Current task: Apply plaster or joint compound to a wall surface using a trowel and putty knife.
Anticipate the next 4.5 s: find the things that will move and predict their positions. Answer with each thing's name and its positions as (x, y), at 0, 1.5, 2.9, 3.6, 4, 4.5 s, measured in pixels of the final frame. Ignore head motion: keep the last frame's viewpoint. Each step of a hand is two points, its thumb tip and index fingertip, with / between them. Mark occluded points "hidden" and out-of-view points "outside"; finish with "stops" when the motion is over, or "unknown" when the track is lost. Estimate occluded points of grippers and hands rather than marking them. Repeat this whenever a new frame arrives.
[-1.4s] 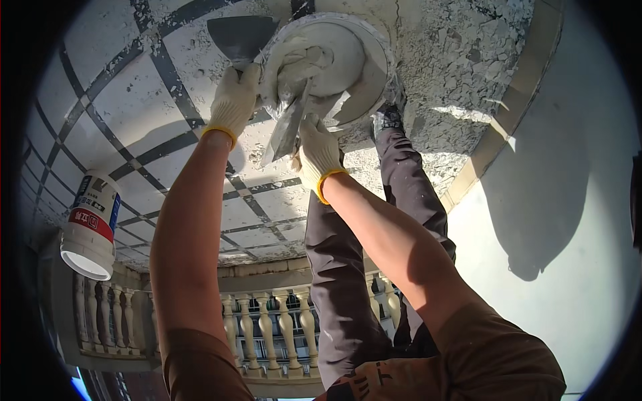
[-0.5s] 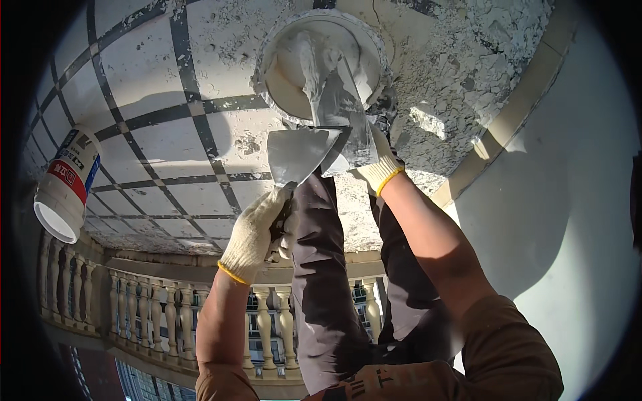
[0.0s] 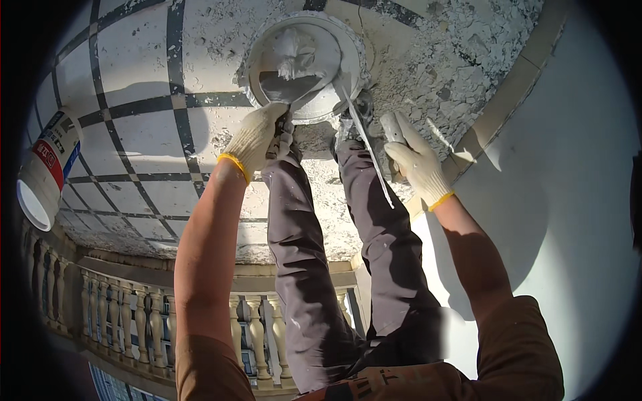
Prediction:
wide-blade putty knife: (285, 92) (256, 39) (196, 93) (277, 94) (281, 91) (324, 154)
rectangular plastering trowel: (371, 143) (350, 116) (346, 115) (367, 143) (321, 85) (334, 101)
left hand: (287, 106)/(290, 118) (265, 55)/(253, 67) (219, 113)/(222, 126) (277, 111)/(283, 122) (287, 117)/(289, 130) (300, 189)/(319, 196)
right hand: (386, 143)/(385, 117) (358, 104)/(365, 100) (341, 125)/(332, 105) (389, 148)/(389, 123) (336, 119)/(325, 84) (359, 100)/(353, 86)

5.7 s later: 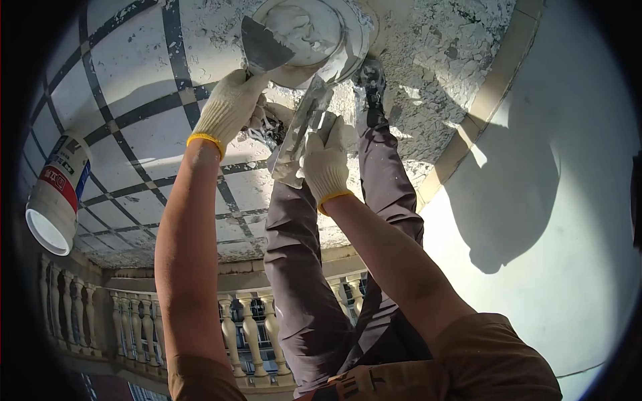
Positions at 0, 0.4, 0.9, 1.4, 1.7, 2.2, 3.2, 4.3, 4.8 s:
wide-blade putty knife: (262, 50) (253, 40) (283, 58) (272, 95) (339, 111) (300, 64) (263, 95) (211, 64) (254, 44)
rectangular plastering trowel: (304, 128) (254, 141) (330, 80) (341, 69) (357, 92) (369, 103) (357, 77) outside outside
left hand: (265, 77)/(263, 91) (254, 71)/(252, 86) (292, 86)/(290, 101) (268, 128)/(287, 133) (323, 151)/(346, 158) (310, 87)/(314, 98) (264, 127)/(278, 133) (242, 82)/(246, 91) (262, 50)/(258, 61)
right hand: (316, 134)/(337, 118) (273, 127)/(271, 122) (356, 102)/(357, 64) (357, 64)/(353, 44) (380, 74)/(351, 70) (396, 95)/(387, 79) (376, 52)/(365, 62) (387, 31)/(359, 15) (372, 21)/(367, 8)

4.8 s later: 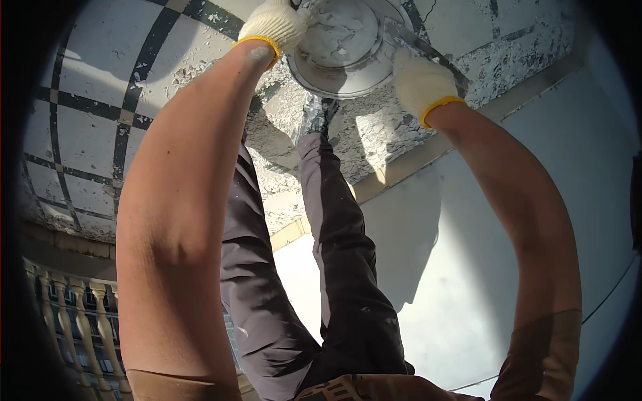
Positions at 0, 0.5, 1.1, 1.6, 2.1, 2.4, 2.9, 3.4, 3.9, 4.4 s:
wide-blade putty knife: (299, 5) outside (270, 4) (236, 47) (226, 77) (212, 109) (312, 75) (348, 66) (367, 149) (425, 38)
rectangular plastering trowel: (423, 52) (363, 105) (295, 106) (272, 78) (318, 64) (327, 107) (340, 124) (332, 97) (342, 133) (295, 117)
bucket of plaster with wire handle: (346, 44) (347, 42) (341, 51) (333, 53) stops
left hand: (303, 17)/(278, 22) (308, 15)/(281, 18) (284, 36)/(273, 45) (252, 72)/(267, 66) (247, 97)/(252, 102) (220, 148)/(225, 161) (292, 100)/(291, 114) (320, 92)/(309, 102) (336, 166)/(355, 198) (404, 28)/(388, 2)
right hand: (408, 73)/(410, 59) (356, 110)/(361, 108) (308, 91)/(307, 92) (299, 64)/(303, 64) (349, 65)/(350, 70) (332, 111)/(329, 109) (321, 156)/(339, 130) (304, 127)/(318, 105) (360, 140)/(361, 127) (301, 124)/(282, 124)

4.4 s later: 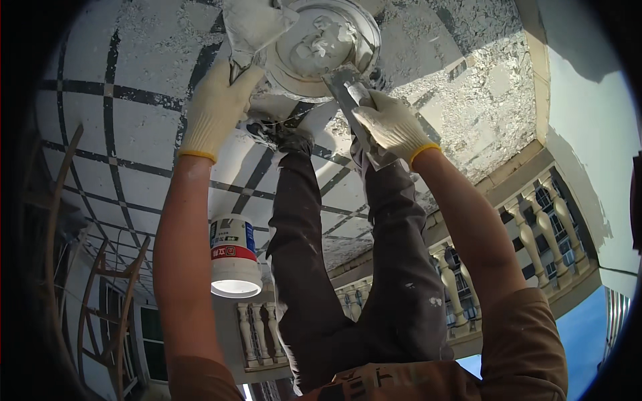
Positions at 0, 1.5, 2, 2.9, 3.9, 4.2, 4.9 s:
wide-blade putty knife: (253, 28) hidden outside hidden (260, 4) (254, 4) (260, 92)
rectangular plastering trowel: (359, 110) (444, 136) (365, 106) (336, 101) (258, 76) (267, 55) (308, 93)
bucket of plaster with wire handle: (321, 48) (318, 48) (316, 50) (315, 56) (312, 56) stops
left hand: (255, 71)/(243, 87) outside (283, 12)/(257, 13) (284, 19)/(270, 22) (260, 32)/(238, 42) (255, 35)/(237, 44) (249, 126)/(249, 139)
right hand: (362, 112)/(365, 116) (463, 152)/(455, 136) (369, 132)/(374, 119) (325, 119)/(332, 111) (283, 64)/(283, 63) (307, 62)/(303, 61) (306, 117)/(308, 103)

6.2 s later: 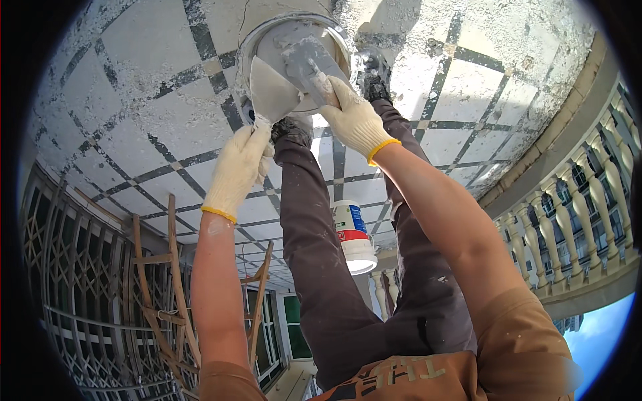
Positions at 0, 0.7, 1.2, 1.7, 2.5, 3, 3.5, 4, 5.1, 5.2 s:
wide-blade putty knife: (270, 94) (266, 99) (273, 152) (263, 94) (282, 32) (280, 51) (340, 103) (284, 90) (313, 58) (312, 54)
rectangular plastering trowel: (317, 75) (290, 88) (318, 106) (338, 171) (376, 55) (395, 106) (288, 93) (250, 103) (203, 57) (204, 56)
left hand: (267, 140)/(270, 149) (269, 131)/(260, 121) (245, 192)/(261, 192) (249, 115)/(262, 119) (253, 36)/(242, 30) (244, 103)/(248, 77) (288, 167)/(289, 145) (269, 141)/(263, 119) (219, 77)/(215, 65) (223, 77)/(218, 64)
right hand: (327, 113)/(329, 84) (298, 133)/(298, 102) (346, 106)/(337, 95) (369, 180)/(349, 165) (359, 66)/(356, 70) (392, 121)/(377, 117) (300, 130)/(290, 136) (269, 144)/(272, 137) (356, 88)/(344, 64) (353, 85)/(342, 63)

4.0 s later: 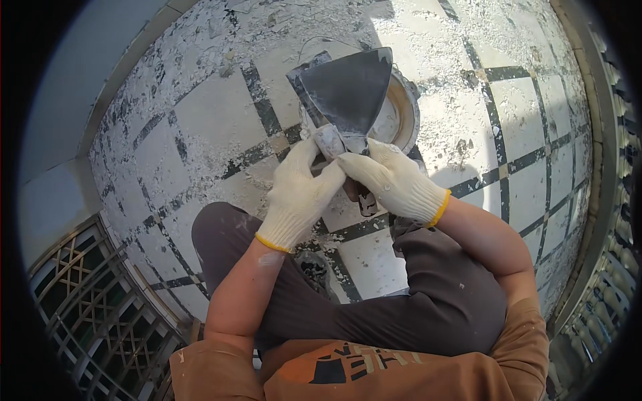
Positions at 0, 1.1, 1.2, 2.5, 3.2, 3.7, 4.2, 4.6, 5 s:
wide-blade putty knife: (349, 98) (372, 95) (369, 91) (358, 121) (351, 106) (366, 92) (402, 155) (368, 145) (377, 96)
rectangular plastering trowel: (317, 120) (269, 115) (270, 115) (300, 115) (303, 110) (304, 113) stops
bucket of plaster with wire handle: (386, 112) (386, 112) (386, 112) (389, 112) (391, 111) (395, 111) (396, 114) (399, 110) (393, 110)
left hand: (344, 161)/(335, 150) (285, 131)/(281, 127) (290, 133)/(284, 128) (320, 131)/(316, 133) (320, 129)/(314, 132) (322, 125)/(317, 130) (321, 124)/(316, 129) (322, 122)/(315, 124) (321, 127)/(315, 130)
right hand: (345, 165)/(348, 172) (421, 103)/(401, 94) (417, 101)/(399, 93) (395, 120)/(399, 119) (381, 103)/(381, 102) (403, 95)/(394, 93) (420, 146)/(429, 158) (386, 136)/(384, 148) (407, 115)/(409, 114)

